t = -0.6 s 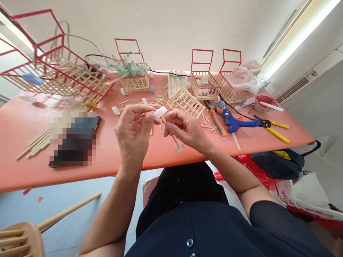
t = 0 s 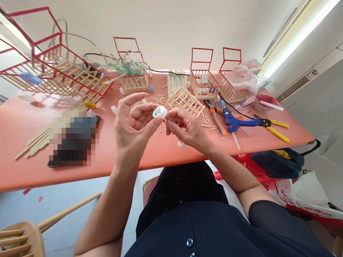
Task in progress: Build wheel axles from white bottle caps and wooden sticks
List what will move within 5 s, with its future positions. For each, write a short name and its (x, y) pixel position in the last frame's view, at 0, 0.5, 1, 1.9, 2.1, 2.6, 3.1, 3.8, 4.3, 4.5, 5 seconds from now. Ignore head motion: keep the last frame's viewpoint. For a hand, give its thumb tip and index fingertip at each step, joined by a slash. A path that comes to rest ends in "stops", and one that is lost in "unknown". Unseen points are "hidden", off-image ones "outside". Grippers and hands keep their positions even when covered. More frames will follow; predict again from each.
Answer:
wooden stick axle with two white bottle caps: (169, 127) (169, 124) (170, 123) (182, 113) (181, 115) (176, 118) (174, 124) (181, 137) (182, 137) (181, 137) (179, 120)
left hand: (169, 120)/(146, 98) (171, 121)/(150, 103) (152, 113)/(142, 110) (135, 104)/(133, 128) (148, 104)/(145, 121) (178, 113)/(167, 89) (173, 109)/(169, 109) (179, 121)/(173, 124) (193, 135)/(180, 128) (190, 135)/(177, 129) (182, 127)/(176, 123)
right hand: (163, 123)/(165, 121) (164, 121)/(163, 119) (166, 119)/(166, 118) (180, 105)/(180, 106) (179, 108)/(179, 107) (171, 114)/(174, 114) (166, 117)/(169, 119) (177, 128)/(179, 131) (182, 127)/(184, 131) (188, 128)/(190, 129) (183, 127)/(183, 129)

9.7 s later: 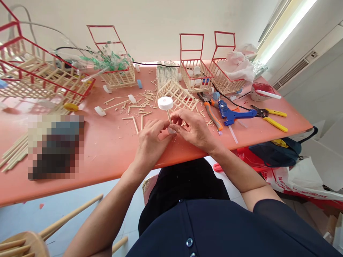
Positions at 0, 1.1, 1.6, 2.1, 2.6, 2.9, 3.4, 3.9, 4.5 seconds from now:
wooden stick axle with two white bottle caps: (169, 116) (172, 116) (172, 118) (171, 117) (159, 95) (152, 92) (155, 94) stops
left hand: (171, 132)/(171, 130) (171, 131)/(171, 125) (170, 132)/(171, 126) (171, 131)/(171, 125) (164, 116)/(161, 110) (159, 111)/(158, 109) (158, 115)/(158, 110) (159, 116)/(159, 112) (162, 118)/(160, 117)
right hand: (168, 125)/(171, 124) (171, 124)/(172, 125) (169, 124)/(173, 129) (168, 124)/(171, 127) (158, 107)/(164, 112) (152, 102)/(157, 106) (153, 104)/(162, 109) stops

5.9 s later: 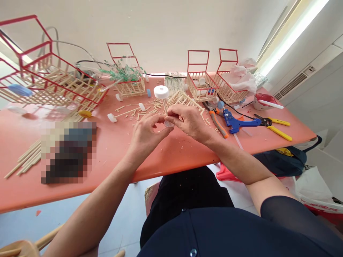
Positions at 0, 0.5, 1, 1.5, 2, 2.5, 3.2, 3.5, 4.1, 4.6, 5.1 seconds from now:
left hand: (170, 127)/(170, 122) (170, 127)/(169, 120) (170, 125)/(167, 118) (170, 126)/(162, 122) (170, 126)/(164, 117) (171, 125)/(163, 119) (171, 126)/(162, 122) stops

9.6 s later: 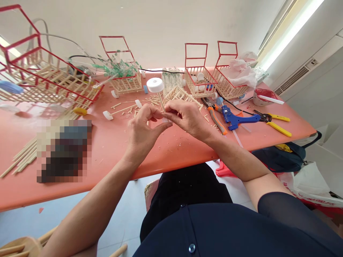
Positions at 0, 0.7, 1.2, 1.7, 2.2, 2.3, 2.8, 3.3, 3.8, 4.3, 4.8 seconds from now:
wooden stick axle with two white bottle caps: (161, 103) (161, 103) (161, 103) (161, 104) (163, 102) (163, 103) (168, 98) (170, 97) (174, 95) (176, 94) (174, 98)
left hand: (169, 123)/(160, 118) (169, 123)/(160, 118) (169, 123)/(160, 118) (176, 124)/(165, 113) (171, 120)/(168, 115) (166, 116)/(166, 114) (161, 117)/(160, 112) (162, 119)/(164, 114) (173, 114)/(168, 109) (182, 112)/(173, 116) (177, 119)/(172, 117)
right hand: (161, 114)/(168, 118) (161, 114)/(168, 119) (161, 114)/(168, 119) (163, 115)/(169, 119) (161, 112)/(171, 118) (161, 112)/(171, 118) (159, 108)/(173, 114) (162, 108)/(176, 114) (165, 104)/(177, 111) (165, 102)/(179, 110) (164, 106)/(178, 113)

